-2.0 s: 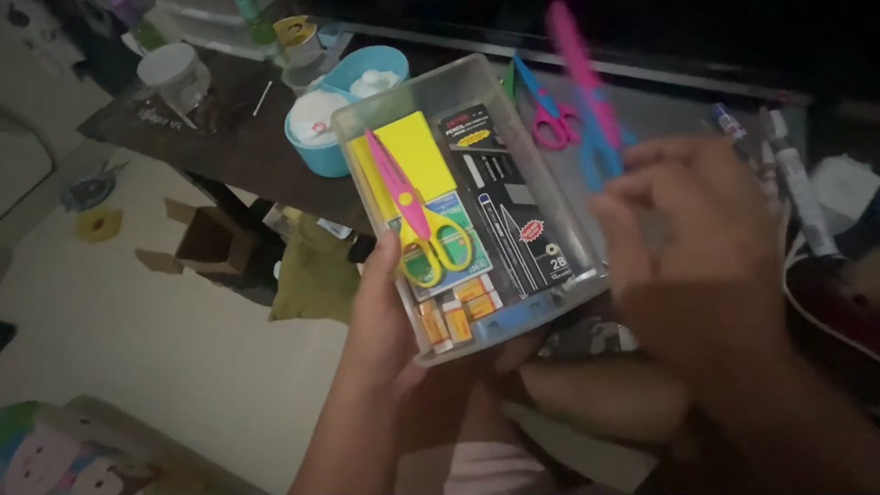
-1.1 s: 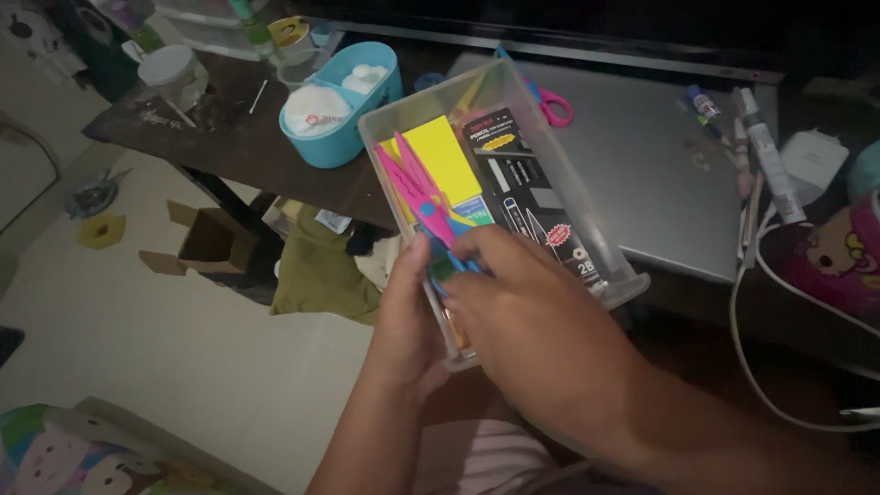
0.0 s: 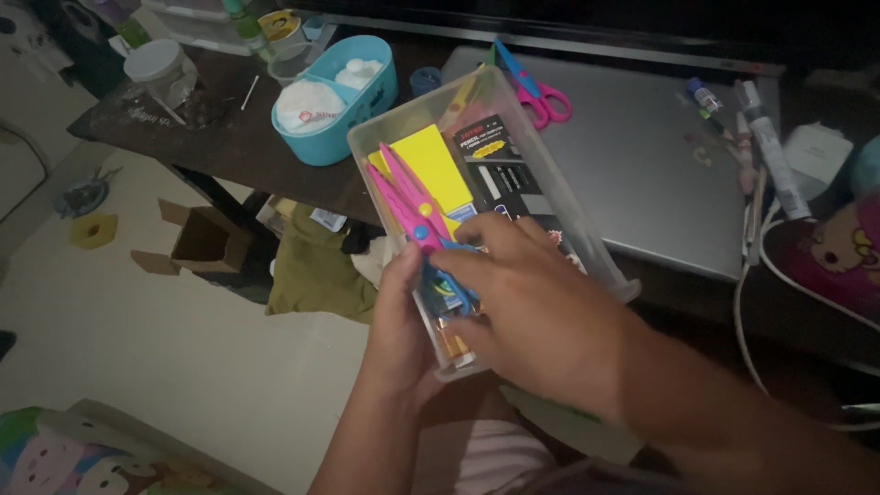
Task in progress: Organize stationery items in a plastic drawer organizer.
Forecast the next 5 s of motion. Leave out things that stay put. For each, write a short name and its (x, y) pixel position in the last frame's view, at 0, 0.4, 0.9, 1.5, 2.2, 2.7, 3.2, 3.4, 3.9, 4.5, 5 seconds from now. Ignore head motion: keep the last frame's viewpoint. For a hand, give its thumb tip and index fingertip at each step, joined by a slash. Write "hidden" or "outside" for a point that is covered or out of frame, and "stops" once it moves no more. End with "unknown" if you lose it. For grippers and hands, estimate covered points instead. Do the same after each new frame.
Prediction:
clear plastic drawer with blue handle: (483, 217) (470, 214) (407, 221) (391, 222) (406, 220) (421, 225) (430, 227) (432, 230) (443, 231) (440, 234) (401, 236)
pink scissors with blue handles: (421, 237) (407, 237) (349, 234) (335, 234) (345, 229) (361, 239) (376, 240) (382, 247) (393, 237) (387, 220) (337, 223)
green scissors with pink handles: (490, 59) (490, 59) (490, 59) (490, 59) (482, 69) (412, 95) (376, 212) (393, 210) (382, 195) (348, 164) (368, 197)
left hand: (408, 246)/(461, 225) (398, 246)/(445, 236) (336, 240)/(388, 221) (322, 237)/(375, 220) (330, 232)/(384, 218) (352, 239)/(400, 226) (362, 241)/(414, 226) (367, 244)/(417, 231) (378, 250)/(425, 239) (379, 253)/(428, 243) (328, 253)/(377, 233)
right hand: (456, 335)/(433, 261) (444, 330)/(428, 245) (529, 149)/(517, 130) (503, 164)/(488, 124) (502, 155)/(499, 143) (549, 208)/(541, 189) (500, 334)/(456, 281) (489, 319)/(455, 293) (434, 321)/(404, 263) (416, 315)/(396, 247) (475, 179)/(455, 157)

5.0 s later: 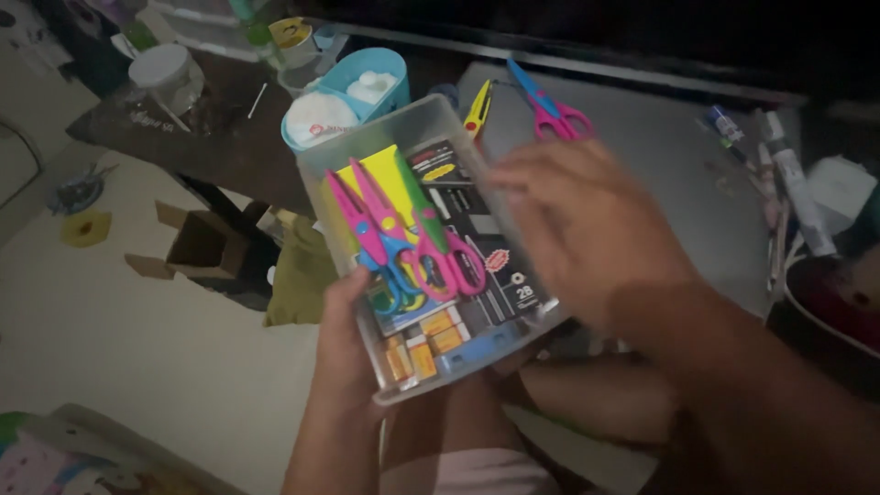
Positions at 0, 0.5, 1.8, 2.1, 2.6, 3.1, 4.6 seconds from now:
clear plastic drawer with blue handle: (430, 250) (423, 242) (435, 234) (440, 238) (441, 242) (417, 247) (403, 251)
pink scissors with blue handles: (366, 235) (353, 226) (378, 221) (381, 224) (384, 231) (363, 241) (334, 239)
green scissors with pink handles: (430, 227) (420, 214) (438, 207) (446, 208) (447, 215) (427, 216) (401, 217)
blue scissors with pink handles: (546, 106) (555, 102) (470, 201) (475, 195) (476, 202) (453, 202) (431, 210)
yellow scissors with red handles: (473, 124) (473, 124) (473, 124) (473, 124) (473, 124) (473, 124) (509, 146)
left hand: (358, 267)/(404, 246) (346, 261)/(394, 241) (379, 252)/(426, 230) (384, 254)/(428, 227) (384, 259)/(433, 240) (365, 268)/(416, 247) (334, 268)/(372, 240)
right hand: (517, 200)/(496, 176) (559, 150)/(555, 131) (493, 282)/(497, 278) (486, 275)/(484, 265) (474, 300)/(464, 270) (455, 295)/(441, 258) (506, 202)/(504, 191)

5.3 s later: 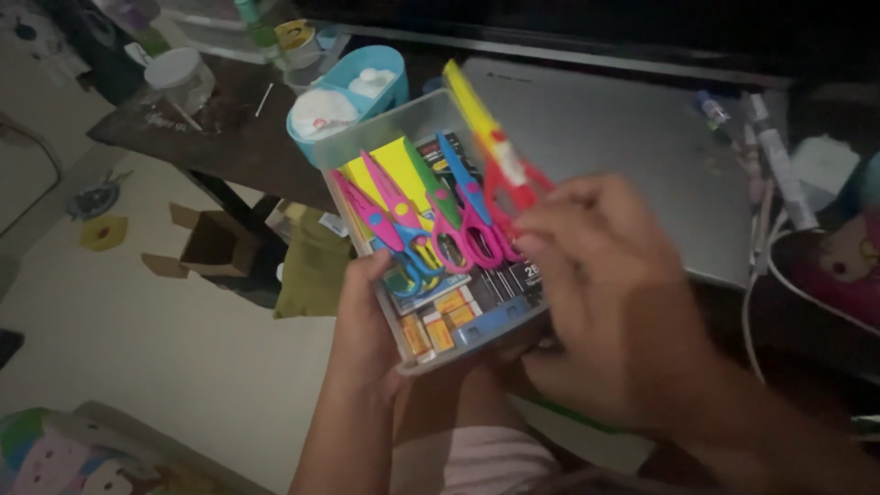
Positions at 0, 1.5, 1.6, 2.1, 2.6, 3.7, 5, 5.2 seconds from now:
clear plastic drawer with blue handle: (433, 234) (467, 259) (468, 261) (474, 263) (497, 268) (717, 376) outside hidden
pink scissors with blue handles: (378, 226) (411, 247) (411, 247) (418, 250) (437, 252) (619, 313) outside hidden
green scissors with pink handles: (441, 203) (475, 229) (475, 230) (483, 234) (507, 236) (734, 325) outside hidden
blue scissors with pink handles: (470, 197) (501, 203) (501, 203) (508, 207) (534, 212) (794, 324) hidden hidden
yellow scissors with red handles: (502, 148) (578, 227) (576, 229) (578, 237) (612, 259) outside hidden hidden
left hand: (380, 250)/(422, 226) (395, 261)/(444, 232) (395, 261)/(444, 231) (401, 263)/(451, 238) (421, 264)/(476, 237) (602, 322)/(683, 312) outside unknown
right hand: (524, 280)/(523, 229) (509, 332)/(528, 274) (507, 333)/(528, 276) (511, 339)/(534, 279) (535, 350)/(560, 284) outside/(806, 321) unknown

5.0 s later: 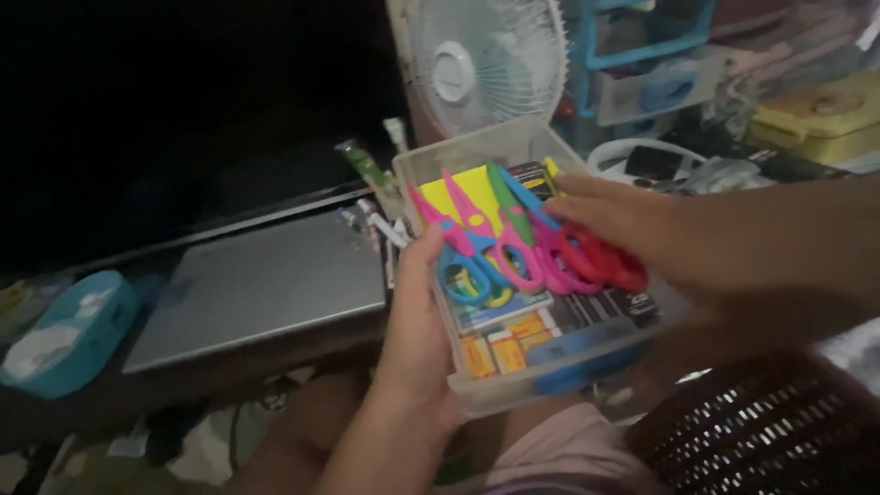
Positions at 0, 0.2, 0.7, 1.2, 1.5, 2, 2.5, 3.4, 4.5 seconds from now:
clear plastic drawer with blue handle: (529, 268) (622, 237) (749, 188) (765, 157) (771, 113) (767, 71) (769, 88) (756, 71) (743, 78)
pink scissors with blue handles: (450, 234) (530, 191) (639, 154) (677, 117) (674, 84) (686, 38) (688, 54) (679, 43) (669, 50)
green scissors with pink handles: (512, 224) (601, 187) (715, 135) (749, 96) (748, 59) (759, 15) (759, 34) (744, 22) (727, 29)
blue scissors with pink handles: (542, 223) (634, 186) (756, 136) (791, 91) (788, 57) (803, 13) (798, 34) (781, 23) (762, 32)
yellow scissors with red handles: (583, 237) (678, 197) (808, 139) (847, 99) (841, 63) (855, 16) (849, 38) (829, 20) (808, 30)
left hand: (432, 225)/(508, 218) (510, 182)/(589, 185) (641, 127)/(732, 144) (676, 78)/(742, 89) (685, 38)/(767, 54) (652, 14)/(745, 15) (663, 21)/(756, 33) (651, 3)/(745, 6) (606, 66)/(601, 62)
right hand: (651, 384)/(555, 198) (749, 351)/(651, 144) (856, 317)/(807, 123) outside/(853, 69) (878, 214)/outside outside (879, 171)/(861, 10) (871, 135)/outside (839, 137)/(844, 2)

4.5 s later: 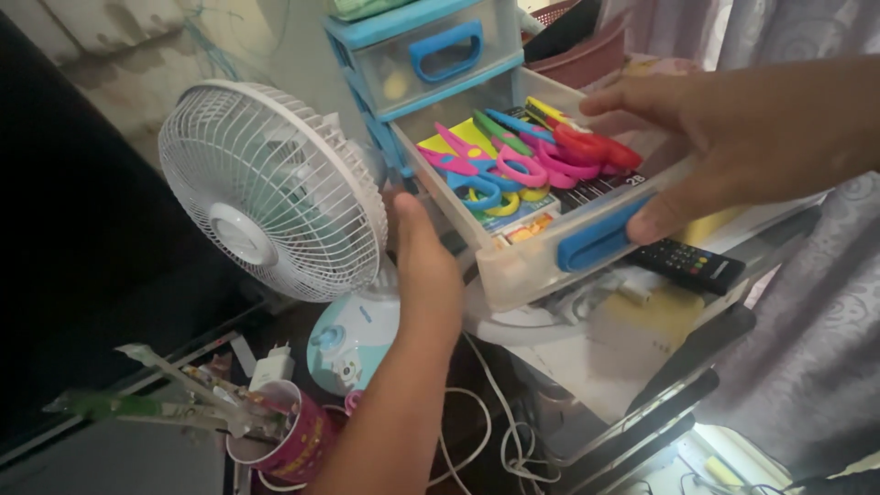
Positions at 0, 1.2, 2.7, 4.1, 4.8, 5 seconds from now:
clear plastic drawer with blue handle: (539, 186) (523, 165) (459, 122) stops
pink scissors with blue handles: (462, 169) (441, 153) hidden hidden hidden hidden
green scissors with pink handles: (507, 142) (492, 126) hidden hidden hidden hidden
blue scissors with pink handles: (539, 140) (521, 124) hidden hidden hidden hidden
yellow scissors with red handles: (577, 135) (556, 120) hidden hidden hidden hidden
clear plastic drawer with blue handle and round sticker: hidden hidden (497, 184) (537, 219) (542, 218) (545, 218)
left hand: (403, 201)/(408, 180) (389, 155)/(399, 142) (433, 155)/(396, 151) (444, 222)/(408, 169) (423, 197)/(418, 173) (427, 191)/(418, 173)
right hand: (639, 237)/(599, 100) (605, 202)/(594, 81) (500, 125)/(540, 85) (613, 252)/(643, 214) (633, 250)/(660, 212) (636, 253)/(667, 215)

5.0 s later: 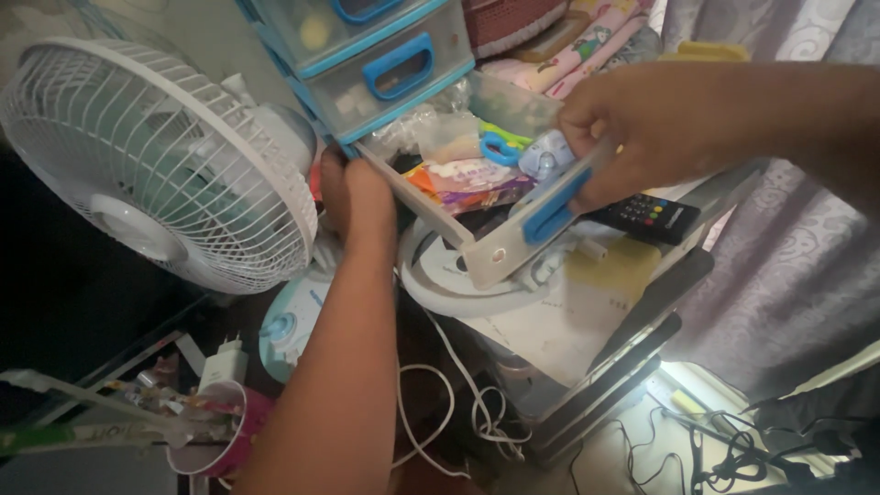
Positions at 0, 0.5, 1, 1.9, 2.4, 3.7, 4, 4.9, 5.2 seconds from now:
clear plastic drawer with blue handle: (388, 71) (388, 71) (388, 71) (388, 71) (388, 71) (386, 72) (385, 74) (411, 77) (417, 85)
clear plastic drawer with blue handle and round sticker: (487, 176) (487, 183) (492, 184) (483, 191) (499, 188) stops
lime green and blue scissors: (500, 143) (500, 143) (490, 155) (501, 140) (504, 92) (458, 97) (454, 88) (514, 85) (511, 101)
left hand: (360, 156)/(350, 136) (379, 181)/(340, 148) (427, 189)/(407, 176) (439, 187)/(391, 169) (425, 146)/(330, 107) (381, 129)/(307, 101) (386, 132)/(307, 108) (380, 123)/(351, 118) (346, 108)/(363, 126)
right hand: (582, 207)/(612, 164) (525, 164)/(516, 138) (506, 177)/(513, 160) (525, 171)/(541, 140) (554, 168)/(570, 140) (481, 57)/(439, 31) (470, 52)/(447, 34) (522, 48)/(509, 31) (519, 63)/(499, 44)

